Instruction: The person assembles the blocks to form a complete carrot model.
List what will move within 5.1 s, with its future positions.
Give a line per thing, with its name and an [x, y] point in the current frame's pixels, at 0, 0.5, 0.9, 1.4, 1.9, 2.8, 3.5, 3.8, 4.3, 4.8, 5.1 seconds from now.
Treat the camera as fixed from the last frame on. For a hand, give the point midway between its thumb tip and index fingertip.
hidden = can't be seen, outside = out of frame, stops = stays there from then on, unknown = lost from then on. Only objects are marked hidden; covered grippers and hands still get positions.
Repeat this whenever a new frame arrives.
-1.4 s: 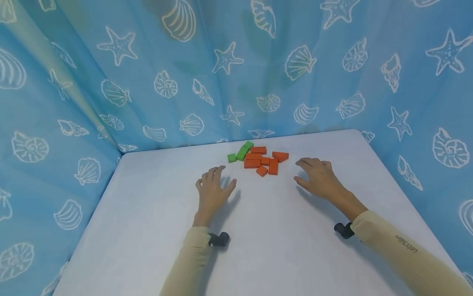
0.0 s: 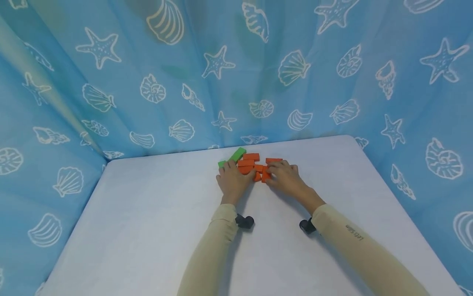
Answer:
orange rectangular block: [245, 170] [239, 172] [233, 177] [223, 187] [225, 202] [227, 211] stops
orange rectangular block: [266, 175] [266, 174] [266, 174] [267, 174] [266, 178] [263, 199] [251, 207] [247, 208] [240, 209] [239, 208] [236, 209]
small orange square block: [256, 177] [249, 181] [240, 189] stops
left hand: [248, 166] [243, 170] [237, 175] [227, 186] [228, 199] [228, 207] stops
right hand: [268, 175] [268, 175] [269, 175] [268, 175] [268, 179] [265, 200] [253, 209] [248, 209] [243, 210] [241, 210] [239, 211]

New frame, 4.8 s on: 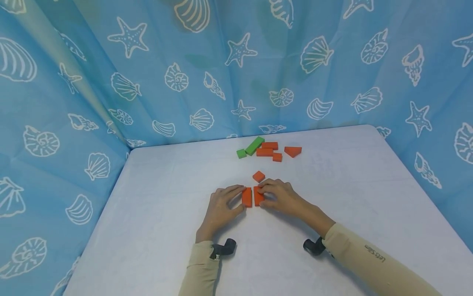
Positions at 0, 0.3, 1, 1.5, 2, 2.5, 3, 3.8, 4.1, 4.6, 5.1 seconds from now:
orange rectangular block: [265, 152] [265, 152] [265, 152] [262, 157] [265, 161] [272, 174] [273, 188] [268, 196] stops
right hand: [261, 198] [259, 198] [271, 159] [268, 156] [269, 165] [275, 177] [278, 189] [272, 198] [271, 199] [270, 200] [269, 189]

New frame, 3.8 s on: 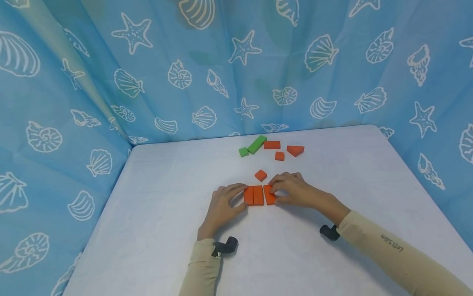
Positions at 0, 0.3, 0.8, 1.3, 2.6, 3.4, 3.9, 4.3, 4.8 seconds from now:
small orange square block: [261, 175] [261, 175] [261, 175] [261, 175] [261, 176] [272, 186] [259, 205] [254, 209] [255, 210]
right hand: [274, 197] [273, 198] [273, 199] [271, 188] [263, 176] [272, 187] [261, 203] [256, 207] [256, 207]

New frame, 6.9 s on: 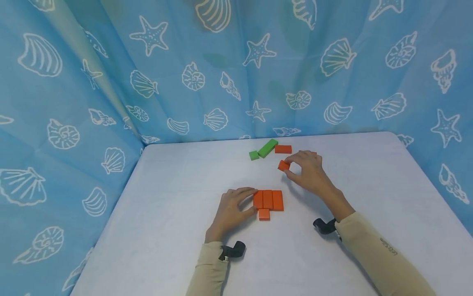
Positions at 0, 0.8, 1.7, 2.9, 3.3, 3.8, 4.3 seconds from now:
small orange square block: [284, 166] [275, 185] [277, 212] stops
orange rectangular block: [283, 149] [283, 149] [283, 149] [283, 149] [284, 150] [283, 155] [288, 177]
right hand: [288, 167] [278, 186] [279, 211] [292, 166] [291, 150] [291, 158] [296, 178]

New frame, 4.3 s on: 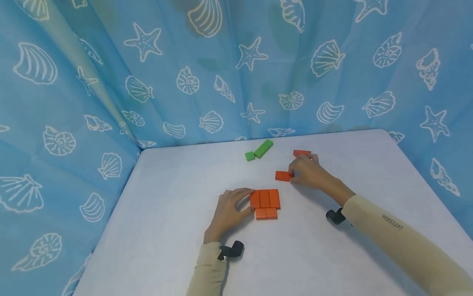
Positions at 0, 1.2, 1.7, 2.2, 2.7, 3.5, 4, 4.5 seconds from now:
orange rectangular block: [284, 176] [273, 214] [267, 221] stops
right hand: [291, 177] [282, 213] [277, 220] [276, 220] [276, 222] [289, 178] [302, 154] [301, 154]

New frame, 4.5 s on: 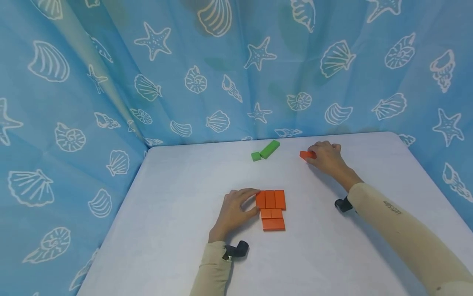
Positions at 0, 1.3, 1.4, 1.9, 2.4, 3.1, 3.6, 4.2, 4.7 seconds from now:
orange triangular block: [307, 155] [298, 182] [298, 182] [292, 195] [283, 211] [274, 229] [274, 232] stops
right hand: [308, 156] [299, 182] [299, 184] [294, 196] [285, 212] [277, 228] [277, 231] [276, 178] [270, 152]

